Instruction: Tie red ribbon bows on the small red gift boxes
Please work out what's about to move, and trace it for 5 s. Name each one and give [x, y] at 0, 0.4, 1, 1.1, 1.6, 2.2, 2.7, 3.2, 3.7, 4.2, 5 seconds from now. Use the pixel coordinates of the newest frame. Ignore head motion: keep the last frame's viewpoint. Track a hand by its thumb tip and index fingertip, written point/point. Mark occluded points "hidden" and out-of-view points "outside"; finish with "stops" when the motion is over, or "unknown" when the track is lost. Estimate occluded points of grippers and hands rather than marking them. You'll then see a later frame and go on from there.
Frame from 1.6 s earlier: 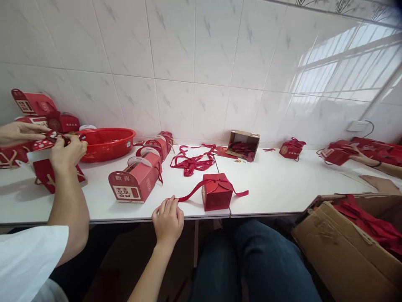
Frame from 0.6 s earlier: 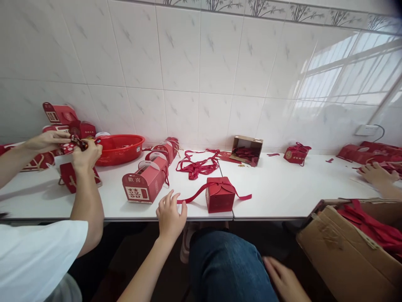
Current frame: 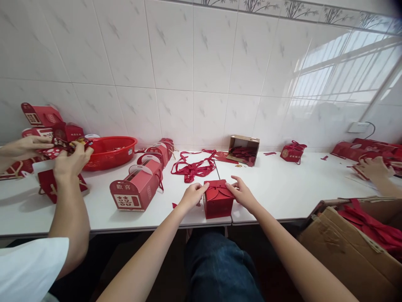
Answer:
small red gift box with gold emblem: [218, 199] [219, 200] [226, 205] [229, 207] [229, 204] [230, 208] [226, 205] [229, 204] [230, 202] [263, 179] [313, 155]
pile of red ribbons: [193, 167] [193, 167] [193, 167] [193, 167] [193, 167] [193, 167] [193, 167] [193, 167] [193, 167] [193, 167] [199, 175]
left hand: [210, 183]/[202, 193] [206, 186]/[195, 196] [218, 189]/[218, 198] [220, 187]/[219, 191] [216, 190]/[223, 187] [216, 192]/[219, 196] [207, 187]/[208, 191] [203, 190]/[197, 195] [199, 193]/[198, 195] [200, 194]/[197, 188] [207, 193]/[209, 192]
right hand: [227, 183]/[230, 178] [232, 186]/[237, 183] [228, 187]/[228, 194] [226, 188]/[228, 195] [222, 193]/[224, 196] [224, 196]/[225, 197] [230, 191]/[230, 192] [233, 195]/[236, 197] [231, 205]/[233, 199] [252, 195]/[263, 186] [240, 198]/[236, 202]

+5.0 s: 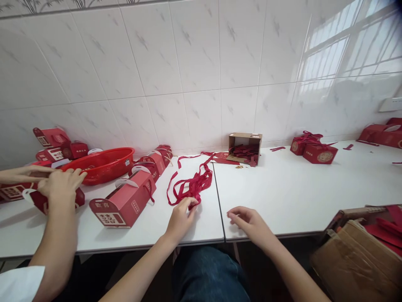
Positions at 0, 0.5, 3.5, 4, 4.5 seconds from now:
small red gift box with double-happiness print: [115, 209] [115, 209] [115, 209] [119, 210] [189, 215]
single red ribbon: [193, 200] [204, 212] [237, 237] [267, 251] [309, 271]
pile of red ribbons: [192, 184] [191, 190] [175, 180] stops
left hand: [195, 206]/[198, 205] [198, 220]/[205, 214] [148, 250]/[144, 254] [123, 205]/[106, 196] [170, 204]/[184, 189]
right hand: [230, 213]/[228, 216] [209, 209]/[208, 215] [314, 239]/[314, 233] unknown

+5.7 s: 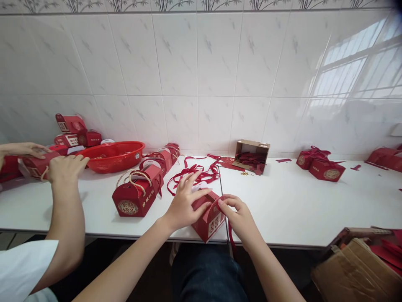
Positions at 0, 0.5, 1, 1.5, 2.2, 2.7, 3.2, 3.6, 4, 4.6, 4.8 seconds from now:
small red gift box with double-happiness print: [208, 216] [206, 215] [207, 214] [208, 215] [209, 220] [211, 221] [214, 223] stops
single red ribbon: [229, 225] [223, 213] [225, 200] [222, 205] [216, 209] [215, 208] [212, 207] [212, 206] [211, 206] [209, 205] [203, 204]
left hand: [208, 201]/[212, 192] [209, 186]/[215, 187] [202, 184]/[190, 170] [206, 193]/[197, 179] [201, 194]/[198, 187] [202, 197]/[198, 187] [202, 204]/[196, 186] [202, 205]/[199, 190] [194, 199]/[198, 194] [191, 201]/[190, 206] [180, 208]/[176, 214]
right hand: [219, 201]/[217, 210] [221, 194]/[222, 187] [249, 181]/[244, 184] [242, 186]/[239, 193] [206, 189]/[211, 195] [204, 195]/[208, 201] [208, 198]/[213, 204] [206, 197]/[209, 203] [205, 196]/[208, 203] [210, 193]/[212, 198] [212, 189]/[215, 194]

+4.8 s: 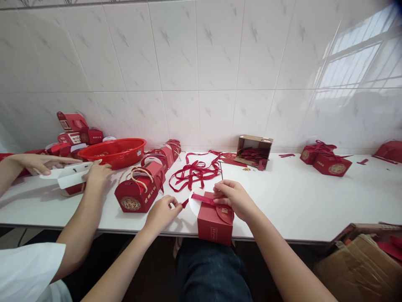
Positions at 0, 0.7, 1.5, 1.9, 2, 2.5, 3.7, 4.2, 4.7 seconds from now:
single red ribbon: [205, 200] [201, 196] [217, 200] [218, 206] [217, 205] [216, 204] [224, 199] [224, 198] [221, 196]
left hand: [181, 204]/[177, 209] [170, 212]/[168, 212] [209, 195]/[203, 200] [213, 202]/[204, 203] [212, 201]/[203, 204] [203, 200]/[196, 203] [189, 220]/[193, 227] [188, 205]/[191, 203] [169, 185]/[166, 184]
right hand: [213, 185]/[216, 190] [232, 198]/[232, 202] [231, 198]/[236, 209] [224, 201]/[231, 205] [222, 199]/[228, 202] [233, 201]/[238, 204] [255, 212]/[251, 226] [247, 216]/[247, 212] [267, 194]/[269, 194]

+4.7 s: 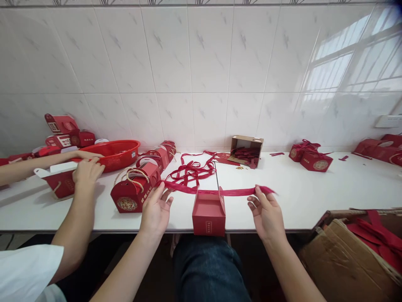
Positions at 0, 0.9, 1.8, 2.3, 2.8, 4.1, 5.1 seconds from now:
small red gift box with double-happiness print: [209, 214] [206, 217] [206, 218] [206, 218] [217, 214] [215, 216] [214, 218]
single red ribbon: [214, 192] [216, 189] [208, 157] [205, 165] [217, 199] [216, 203] [213, 204]
left hand: [165, 184]/[162, 183] [192, 137]/[195, 140] [209, 160]/[205, 155] [198, 159]/[200, 152] [158, 207]/[164, 204] [208, 201]/[196, 199] [210, 202]/[215, 203]
right hand: [256, 188]/[257, 189] [231, 143]/[229, 144] [215, 154]/[208, 157] [220, 168]/[207, 165] [266, 205]/[264, 210] [225, 200]/[232, 193] [217, 204]/[215, 210]

